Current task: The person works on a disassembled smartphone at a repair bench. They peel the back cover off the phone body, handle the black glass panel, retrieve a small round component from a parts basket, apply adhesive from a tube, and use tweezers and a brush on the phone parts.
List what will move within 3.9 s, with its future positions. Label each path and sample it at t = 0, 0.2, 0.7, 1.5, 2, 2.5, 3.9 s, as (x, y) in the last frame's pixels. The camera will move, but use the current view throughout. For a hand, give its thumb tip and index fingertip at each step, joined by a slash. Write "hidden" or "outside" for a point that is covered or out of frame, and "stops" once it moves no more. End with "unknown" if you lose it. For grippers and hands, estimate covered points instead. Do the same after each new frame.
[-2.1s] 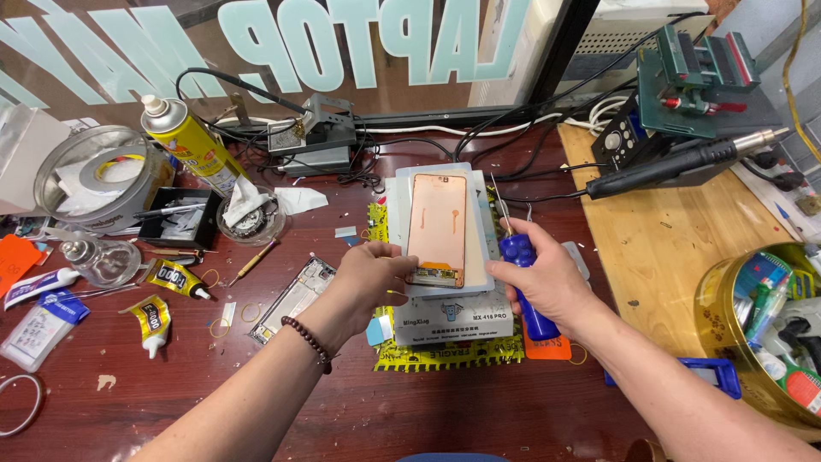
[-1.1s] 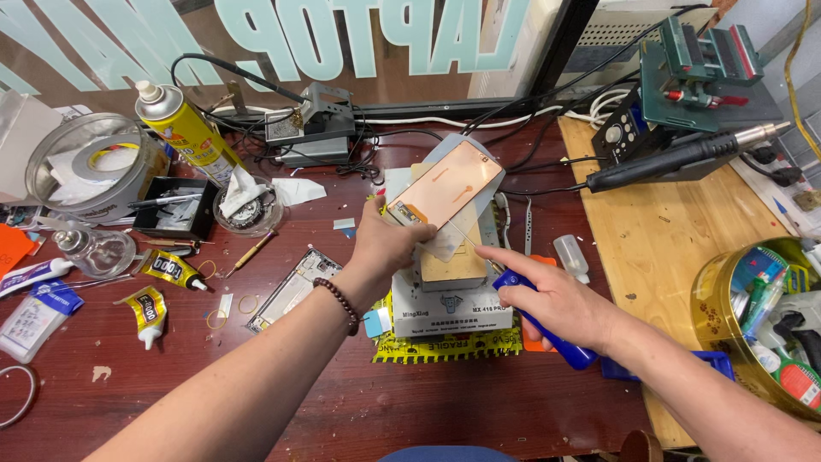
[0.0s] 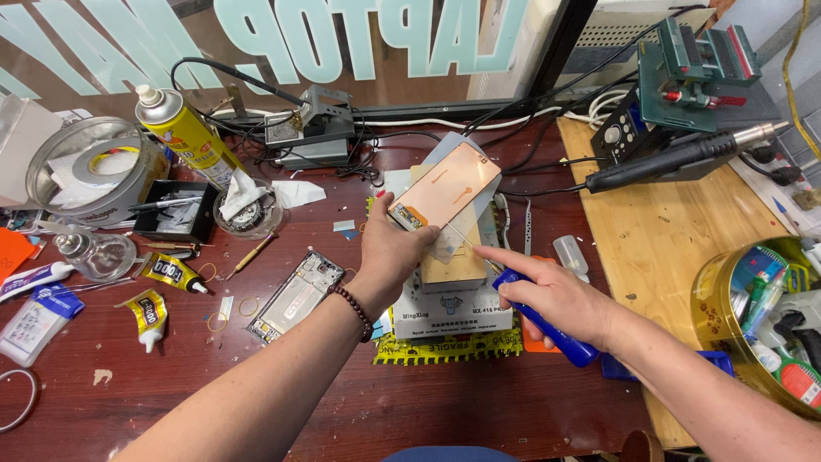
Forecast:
phone screen panel (black glass front, copper back): (445, 189) (445, 190) (445, 187) (450, 194) (453, 196) (456, 198) (469, 183)
blue-handled rotary tool with metal rod: (543, 316) (540, 319) (557, 287) (646, 293) stops
left hand: (437, 233)/(392, 194) (436, 233)/(392, 194) (428, 226)/(379, 184) (411, 217)/(396, 216) (418, 225)/(403, 227) (419, 226)/(402, 228) (399, 227)/(402, 238)
right hand: (501, 291)/(474, 248) (498, 297)/(471, 253) (537, 252)/(537, 208) (593, 248)/(628, 220) (457, 225)/(487, 214) (466, 228)/(490, 213) (492, 184)/(495, 193)

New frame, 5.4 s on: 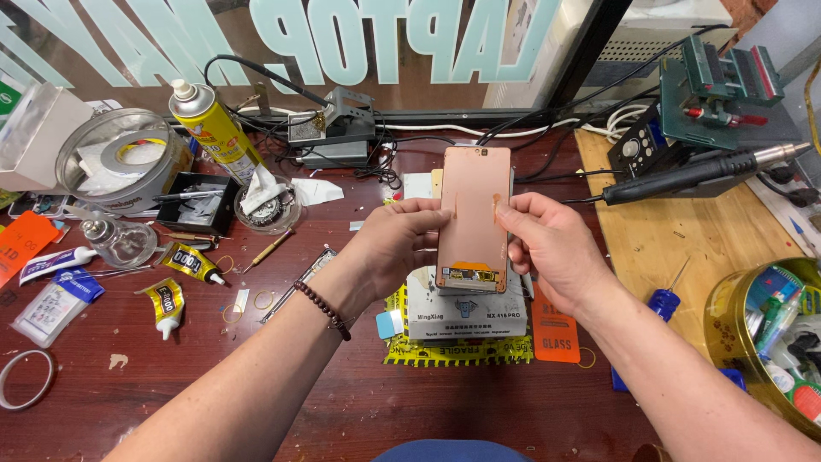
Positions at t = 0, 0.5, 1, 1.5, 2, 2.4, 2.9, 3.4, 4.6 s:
phone screen panel (black glass front, copper back): (473, 218) (471, 231) (451, 181) (456, 204) (457, 206) (459, 210) (481, 232) (481, 239) (447, 221)
translucent perforated silicone mat: hidden (494, 170) (494, 170) (494, 170) (496, 200) (494, 207) (471, 185) (453, 168) (482, 218)
left hand: (444, 213)/(450, 213) (442, 172)/(451, 190) (453, 185)/(468, 187) (431, 193)/(444, 195) (434, 196)/(445, 198) (438, 201)/(451, 202) (456, 214)/(476, 220) (457, 217)/(479, 227) (423, 203)/(436, 210)
right hand: (502, 208)/(498, 216) (487, 220)/(488, 227) (475, 216)/(484, 201) (499, 222)/(517, 195) (503, 233)/(507, 201) (503, 237)/(505, 211) (485, 176)/(488, 170) (523, 150)/(498, 178) (500, 179)/(497, 179)

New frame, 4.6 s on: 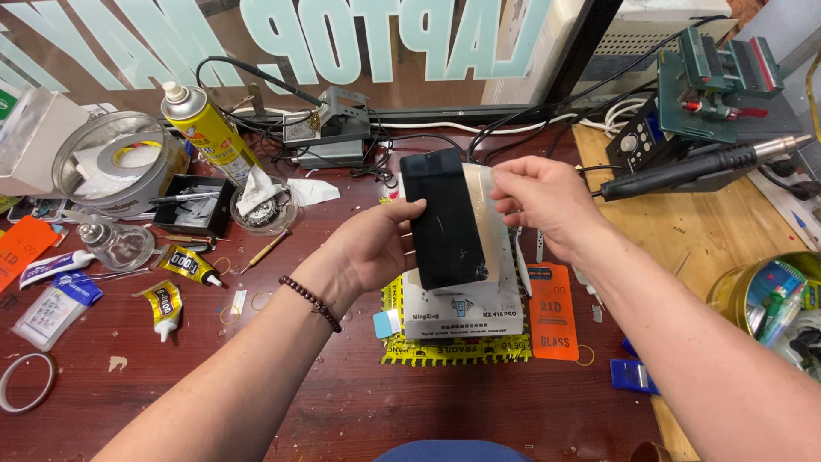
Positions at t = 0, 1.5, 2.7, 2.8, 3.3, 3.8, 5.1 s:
phone screen panel (black glass front, copper back): (444, 219) (447, 204) (458, 198) (457, 199) (460, 200) (461, 198) (452, 193)
left hand: (419, 202)/(433, 208) (421, 189)/(437, 197) (438, 184)/(451, 184) (436, 187)/(448, 186) (438, 188)/(450, 188) (441, 186)/(451, 184) (429, 181)/(438, 182)
right hand: (497, 176)/(493, 176) (491, 222)/(486, 212) (509, 234)/(501, 219) (510, 234)/(502, 221) (514, 234)/(505, 221) (511, 234)/(505, 220) (504, 221)/(498, 212)

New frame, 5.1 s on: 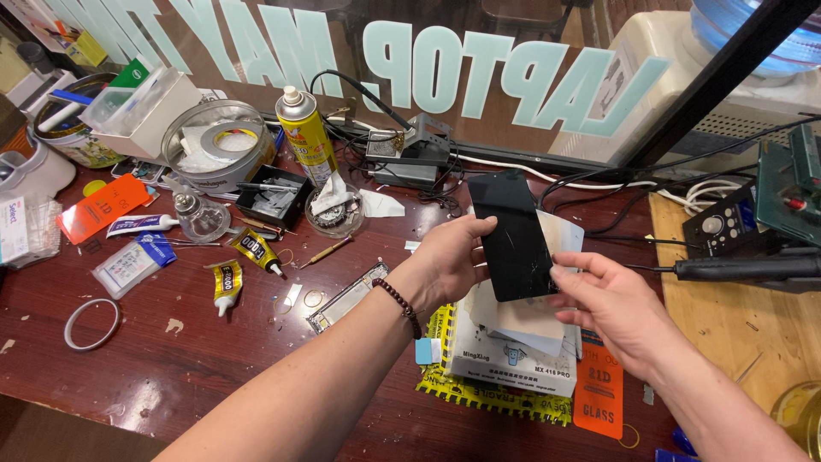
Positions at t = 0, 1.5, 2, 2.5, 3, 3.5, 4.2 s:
phone screen panel (black glass front, copper back): (512, 236) (502, 243) (507, 245) (508, 248) (502, 245) (495, 254) (410, 236)
translucent perforated silicone mat: (554, 250) (554, 250) (554, 250) (554, 250) (554, 250) (554, 250) (612, 238)
left hand: (492, 220)/(500, 222) (483, 225)/(488, 232) (484, 228)/(491, 234) (485, 231)/(494, 234) (489, 215)/(491, 221) (462, 235)/(490, 236) (382, 224)/(396, 231)
right hand: (561, 276)/(555, 264) (555, 283)/(548, 267) (561, 279)/(550, 268) (561, 281)/(550, 269) (566, 284)/(551, 267) (557, 278)/(536, 274) (640, 233)/(646, 227)

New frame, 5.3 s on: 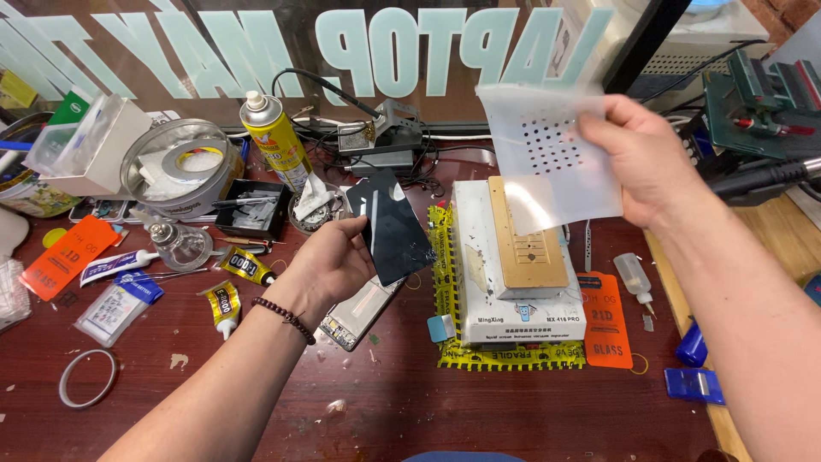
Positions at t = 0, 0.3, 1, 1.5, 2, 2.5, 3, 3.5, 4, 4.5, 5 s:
phone screen panel (black glass front, copper back): (390, 226) (396, 229) (427, 225) (448, 218) (445, 217) (442, 216) (455, 218) (499, 218) (505, 237) (432, 228) (421, 222)
translucent perforated silicone mat: (552, 154) (530, 225) (518, 228) (518, 228) (518, 228) (518, 228) (518, 228) (518, 228) (518, 228) (517, 232) (566, 113)
left hand: (364, 217)/(371, 220) (366, 222)/(384, 225) (400, 209)/(410, 216) (419, 206)/(429, 212) (416, 205)/(426, 211) (413, 204)/(422, 211) (437, 210)/(445, 204) (469, 199)/(484, 206) (418, 129)/(438, 156) (414, 208)/(424, 210) (402, 204)/(418, 205)
right hand: (578, 123)/(571, 120) (541, 216)/(548, 211) (584, 257)/(581, 232) (568, 312)/(534, 329) (558, 309)/(542, 332) (558, 309)/(535, 310) (592, 257)/(587, 240) (522, 202)/(510, 209) (526, 218)/(512, 227) (538, 216)/(544, 224) (571, 135)/(573, 130)

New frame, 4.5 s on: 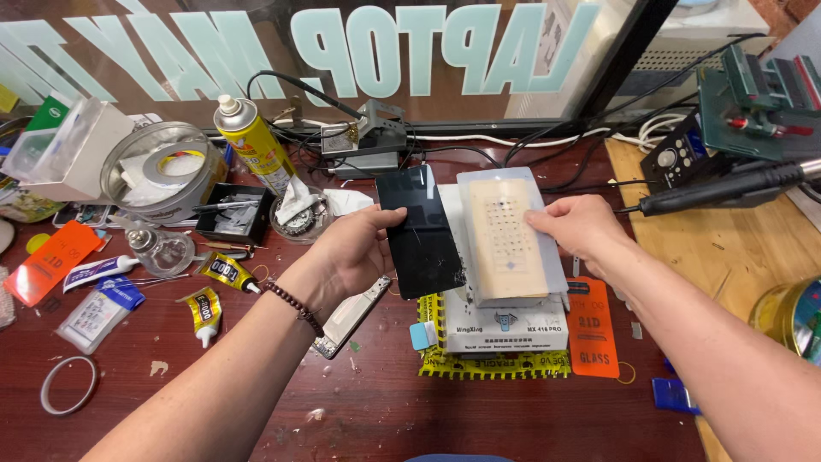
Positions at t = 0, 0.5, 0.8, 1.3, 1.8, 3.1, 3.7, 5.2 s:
phone screen panel (black glass front, copper back): (419, 231) (407, 225) (404, 225) (399, 226) (419, 213) (525, 195) (512, 220) (479, 224)
translucent perforated silicone mat: (509, 234) (556, 111) (550, 138) (605, 199) (513, 231) (533, 263) stops
left hand: (400, 210)/(411, 212) (388, 206)/(405, 207) (381, 208)/(395, 211) (377, 211)/(395, 214) (394, 200)/(395, 203) (481, 175)/(486, 196) (486, 199)/(495, 205) (615, 263)/(612, 255)
right hand: (530, 217)/(537, 224) (563, 134)/(565, 128) (571, 101)/(579, 99) (637, 179)/(639, 178) (536, 214)/(539, 212) (527, 201)/(532, 190) (531, 218)/(525, 218) (608, 269)/(614, 273)

